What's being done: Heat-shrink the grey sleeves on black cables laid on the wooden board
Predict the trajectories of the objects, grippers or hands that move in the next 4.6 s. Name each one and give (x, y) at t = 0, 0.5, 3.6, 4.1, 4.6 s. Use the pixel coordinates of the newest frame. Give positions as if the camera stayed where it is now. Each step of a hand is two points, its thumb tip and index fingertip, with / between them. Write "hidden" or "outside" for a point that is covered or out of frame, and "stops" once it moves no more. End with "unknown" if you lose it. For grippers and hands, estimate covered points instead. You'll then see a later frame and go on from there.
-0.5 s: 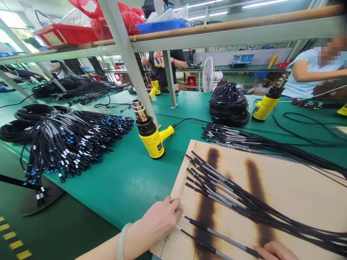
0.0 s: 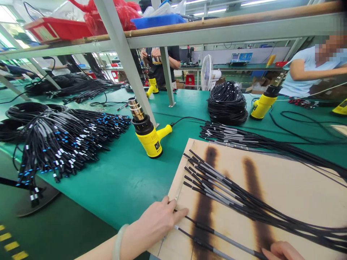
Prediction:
black cable with grey sleeve: (230, 241) (244, 235) (242, 231) stops
left hand: (173, 215)/(184, 211) (169, 209)/(180, 210) (173, 200)/(174, 207) (173, 200)/(173, 207) (172, 194)/(183, 196)

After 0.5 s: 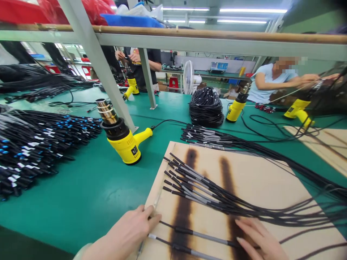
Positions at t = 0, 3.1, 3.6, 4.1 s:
left hand: (145, 223)/(158, 222) (151, 212)/(151, 220) (150, 212)/(150, 220) (149, 206)/(161, 206)

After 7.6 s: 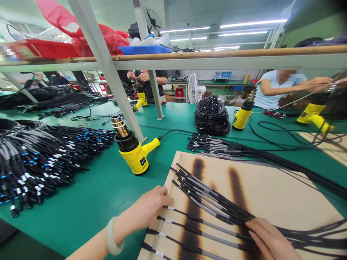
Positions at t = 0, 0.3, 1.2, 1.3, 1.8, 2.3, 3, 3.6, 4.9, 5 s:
bundle of black cables with grey sleeves: (230, 209) (232, 202) (230, 190) (230, 190) (230, 192) (229, 191) (229, 191) (229, 191) (229, 189) (229, 187)
black cable with grey sleeve: hidden hidden (216, 198) (216, 198) (219, 201) (219, 207) (213, 212) (212, 211) hidden hidden
left hand: (160, 206)/(170, 210) (173, 194)/(179, 197) (179, 183)/(182, 187) (178, 185)/(183, 188) (186, 181)/(187, 186) (181, 193)/(186, 196) (165, 199)/(171, 205) (165, 196)/(170, 205) (179, 180)/(185, 181) (181, 178)/(184, 181)
right hand: (254, 235)/(244, 230) (246, 216)/(240, 215) (239, 204)/(235, 197) (240, 204)/(234, 195) (244, 214)/(238, 213) (251, 220)/(245, 221) (241, 225)/(231, 219) (235, 216)/(227, 218) (237, 203)/(231, 202) (237, 197)/(231, 197)

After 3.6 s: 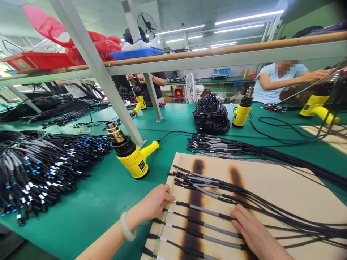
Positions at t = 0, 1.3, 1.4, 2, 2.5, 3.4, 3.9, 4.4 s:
bundle of black cables with grey sleeves: (230, 192) (229, 190) (229, 188) (228, 179) stops
left hand: (165, 200)/(170, 209) (179, 183)/(185, 183) (180, 180)/(184, 183) (177, 187)/(180, 192) (171, 193)/(175, 198) (171, 191)/(175, 196) stops
right hand: (236, 218)/(228, 220) (238, 203)/(233, 202) (239, 198)/(232, 197) (229, 203)/(224, 199) (224, 200)/(224, 205) (235, 207)/(231, 210) (234, 207)/(229, 208) (233, 205)/(228, 206)

